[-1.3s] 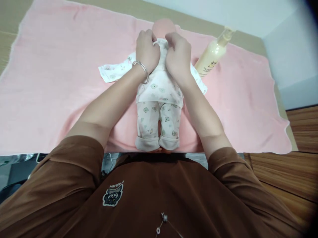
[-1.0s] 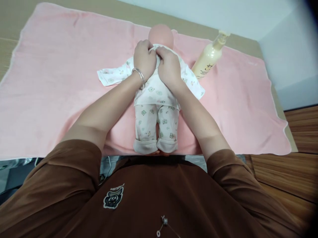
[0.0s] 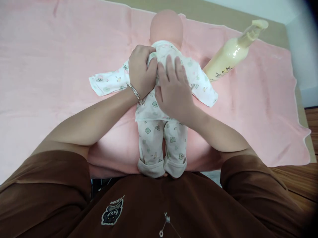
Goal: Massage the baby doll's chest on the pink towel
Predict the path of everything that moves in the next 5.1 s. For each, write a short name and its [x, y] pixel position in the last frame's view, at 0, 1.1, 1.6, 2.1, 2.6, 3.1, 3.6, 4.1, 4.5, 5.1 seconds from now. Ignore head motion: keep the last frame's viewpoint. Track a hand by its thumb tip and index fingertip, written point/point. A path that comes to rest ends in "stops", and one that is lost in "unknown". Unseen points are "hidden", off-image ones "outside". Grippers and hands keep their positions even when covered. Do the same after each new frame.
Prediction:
left hand: [152, 60]/[159, 56] [154, 58]/[159, 53] [165, 73]/[169, 58] [162, 65]/[158, 50] [158, 59]/[159, 48] [161, 64]/[166, 64] [161, 67]/[166, 74] [155, 57]/[156, 51] [154, 56]/[155, 53] [155, 57]/[154, 56]
right hand: [159, 85]/[158, 63] [166, 67]/[166, 47] [172, 62]/[175, 45] [168, 67]/[170, 51] [169, 75]/[170, 59] [170, 69]/[171, 63] [171, 62]/[168, 54] [168, 68]/[165, 70] [166, 60]/[172, 61] [167, 60]/[172, 60]

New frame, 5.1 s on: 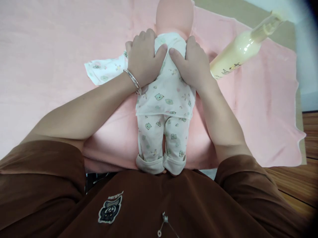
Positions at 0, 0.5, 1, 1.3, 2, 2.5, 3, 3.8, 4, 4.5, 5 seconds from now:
left hand: [160, 46]/[158, 45] [164, 57]/[167, 52] [159, 43]/[158, 52] [166, 59]/[166, 60] [162, 56]/[164, 49] [162, 47]/[163, 47] [161, 51]/[165, 49] [160, 50]/[164, 43] [158, 51]/[162, 42] [157, 57]/[167, 49] [160, 62]/[167, 51]
right hand: [173, 50]/[178, 52] [174, 50]/[179, 53] [170, 60]/[167, 62] [177, 46]/[178, 59] [176, 53]/[178, 58] [172, 64]/[169, 50] [174, 62]/[179, 42] [175, 53]/[179, 46] [175, 52]/[181, 46] [173, 56]/[180, 52] [176, 55]/[176, 50]

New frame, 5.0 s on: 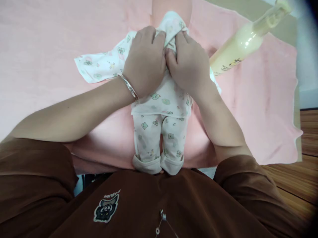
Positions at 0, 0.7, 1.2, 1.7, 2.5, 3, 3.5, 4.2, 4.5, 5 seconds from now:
left hand: [157, 57]/[163, 45] [158, 69]/[171, 49] [152, 44]/[159, 41] [155, 41]/[159, 44] [152, 48]/[156, 38] [154, 52]/[159, 38] [157, 50]/[164, 40] [158, 57]/[166, 48] [156, 45]/[157, 36] [152, 42]/[159, 37]
right hand: [173, 49]/[173, 43] [179, 41]/[177, 46] [169, 58]/[175, 32] [170, 64]/[176, 43] [172, 44]/[175, 42] [174, 45]/[177, 41] [172, 47]/[175, 46] [177, 38]/[175, 49] [171, 57]/[172, 40] [172, 50]/[179, 38]

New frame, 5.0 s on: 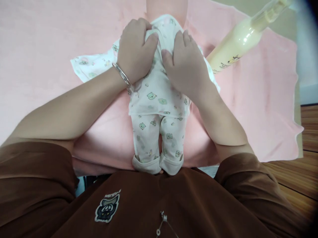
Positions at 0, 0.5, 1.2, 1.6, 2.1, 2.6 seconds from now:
right hand: [168, 49]/[175, 36] [166, 42]/[172, 46] [177, 41]/[176, 35] [177, 49]/[173, 15] [168, 67]/[159, 40] [165, 68]/[151, 44]

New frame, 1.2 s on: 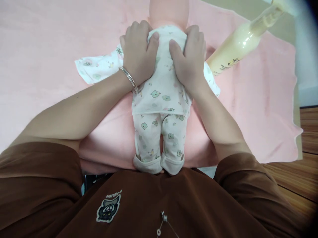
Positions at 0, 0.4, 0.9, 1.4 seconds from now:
left hand: [151, 40]/[154, 41] [148, 44]/[153, 41] [150, 43]/[153, 41] [148, 47]/[153, 42]
right hand: [179, 45]/[178, 38] [179, 53]/[176, 20] [170, 69]/[161, 43] [167, 70]/[153, 46]

